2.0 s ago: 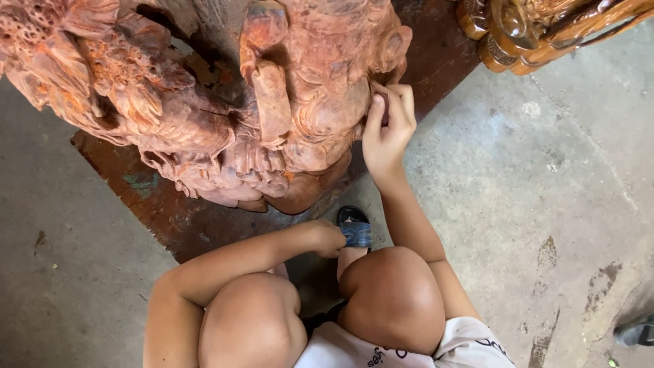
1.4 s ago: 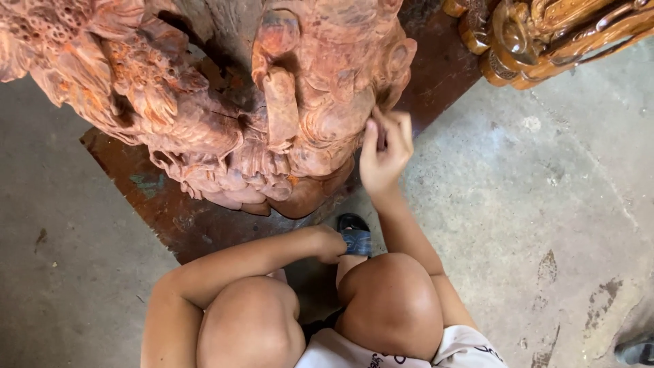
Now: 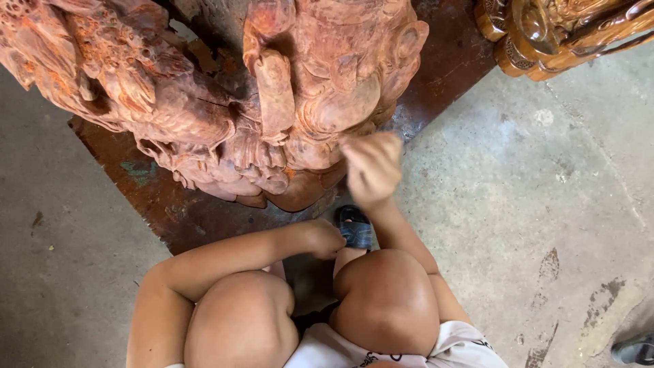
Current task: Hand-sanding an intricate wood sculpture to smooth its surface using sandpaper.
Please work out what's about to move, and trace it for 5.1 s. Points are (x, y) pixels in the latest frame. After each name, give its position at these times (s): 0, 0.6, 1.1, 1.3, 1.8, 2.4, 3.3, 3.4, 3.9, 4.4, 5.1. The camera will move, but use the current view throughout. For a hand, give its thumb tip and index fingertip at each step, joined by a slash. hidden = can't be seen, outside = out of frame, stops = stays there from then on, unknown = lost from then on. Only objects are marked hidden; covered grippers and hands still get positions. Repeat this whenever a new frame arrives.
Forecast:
small piece of reddish-brown sandpaper: hidden hidden hidden hidden hidden (343, 169) (348, 165) (348, 166) (349, 165) (347, 164) (354, 160)
left hand: (339, 254)/(321, 253) (339, 254)/(323, 251) (341, 253)/(327, 249) (341, 253)/(327, 248) (341, 255)/(327, 251) (347, 248)/(333, 246) (341, 226)/(328, 230) (340, 226)/(327, 230) (342, 223)/(328, 227) (343, 223)/(329, 227) (341, 254)/(328, 251)
right hand: (347, 149)/(340, 150) (350, 159)/(341, 149) (349, 161)/(335, 157) (334, 167)/(324, 163) (335, 166)/(322, 159) (346, 160)/(331, 158) (348, 148)/(339, 152) (348, 149)/(339, 152) (351, 148)/(341, 151) (349, 148)/(340, 152) (355, 154)/(339, 149)

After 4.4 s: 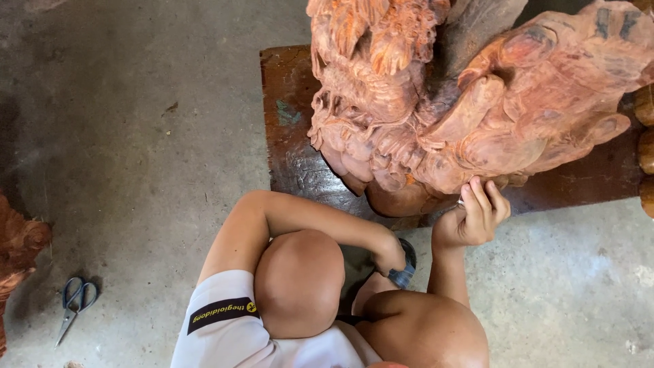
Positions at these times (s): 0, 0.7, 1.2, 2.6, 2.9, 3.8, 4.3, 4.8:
small piece of reddish-brown sandpaper: (462, 200) (477, 200) (472, 204) (475, 193) (478, 195) hidden hidden hidden
left hand: (405, 250)/(389, 246) (387, 275)/(376, 265) (386, 277)/(374, 267) stops
right hand: (473, 188)/(461, 187) (483, 196)/(466, 183) (479, 202)/(464, 190) (482, 193)/(473, 183) (488, 194)/(476, 185) (476, 194)/(461, 187) stops

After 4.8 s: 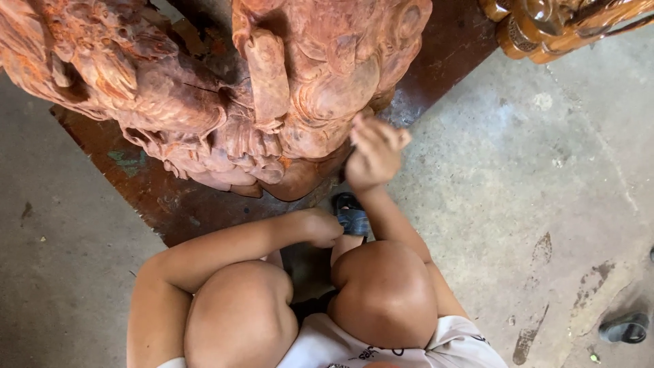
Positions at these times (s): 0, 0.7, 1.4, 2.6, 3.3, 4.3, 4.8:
small piece of reddish-brown sandpaper: hidden hidden (382, 134) (357, 134) (360, 129) (401, 105) (393, 90)
right hand: (361, 136)/(346, 135) (356, 137)/(342, 137) (381, 130)/(375, 130) (349, 129)/(345, 124) (357, 123)/(346, 121) (396, 84)/(396, 86) (389, 68)/(384, 72)

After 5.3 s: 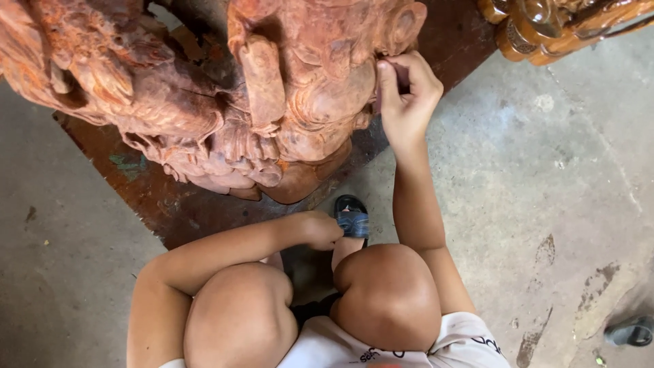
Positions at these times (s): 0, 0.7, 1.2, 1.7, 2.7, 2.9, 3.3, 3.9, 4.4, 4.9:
small piece of reddish-brown sandpaper: (392, 82) (384, 109) (377, 120) (376, 118) (396, 76) (378, 118) (386, 96) (378, 105) (383, 88) (383, 99)
left hand: (334, 252)/(323, 246) (334, 252)/(323, 247) (338, 249)/(327, 243) (337, 250)/(325, 244) (334, 250)/(322, 243) (339, 249)/(327, 242) (333, 250)/(321, 243) (336, 252)/(337, 244) (338, 246)/(336, 239) (339, 246)/(337, 238)
right hand: (384, 64)/(382, 68) (376, 86)/(369, 91) (371, 98)/(364, 100) (375, 95)/(367, 100) (386, 60)/(381, 65) (371, 98)/(363, 102) (379, 74)/(372, 78) (372, 101)/(372, 81) (382, 85)/(376, 68) (382, 90)/(373, 77)

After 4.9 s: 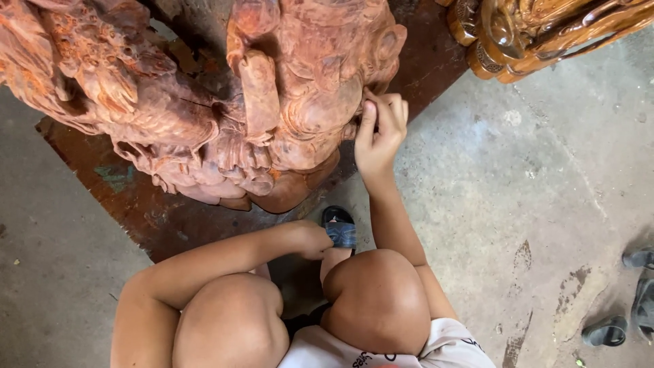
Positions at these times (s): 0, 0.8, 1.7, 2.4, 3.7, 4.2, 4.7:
small piece of reddish-brown sandpaper: (372, 110) (370, 110) (369, 97) (370, 108) (371, 119) (375, 113) (378, 131)
right hand: (371, 101)/(362, 90) (370, 102)/(363, 90) (370, 91)/(361, 76) (367, 104)/(366, 89) (370, 111)/(361, 100) (371, 104)/(364, 89) (382, 118)/(370, 118)

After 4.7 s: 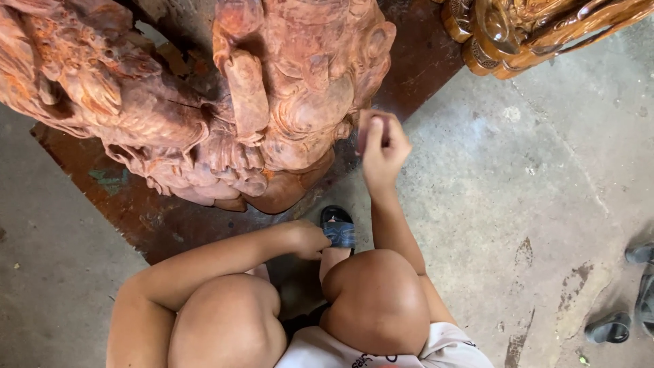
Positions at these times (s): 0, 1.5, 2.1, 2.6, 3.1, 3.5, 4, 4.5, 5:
small piece of reddish-brown sandpaper: (370, 131) (345, 143) (348, 135) (356, 127) (347, 126) (356, 130) (358, 116) (356, 115) (350, 104)
left hand: (325, 255)/(313, 252) (327, 255)/(312, 252) (326, 256)/(311, 254) (324, 255)/(317, 248) (321, 253)/(327, 241) (320, 254)/(327, 243) (320, 256)/(322, 245) stops
right hand: (374, 117)/(362, 118) (349, 124)/(340, 144) (354, 119)/(346, 119) (360, 113)/(351, 111) (348, 110)/(343, 115) (359, 113)/(348, 110) (361, 103)/(351, 96) (358, 102)/(350, 101) (349, 111)/(350, 88)

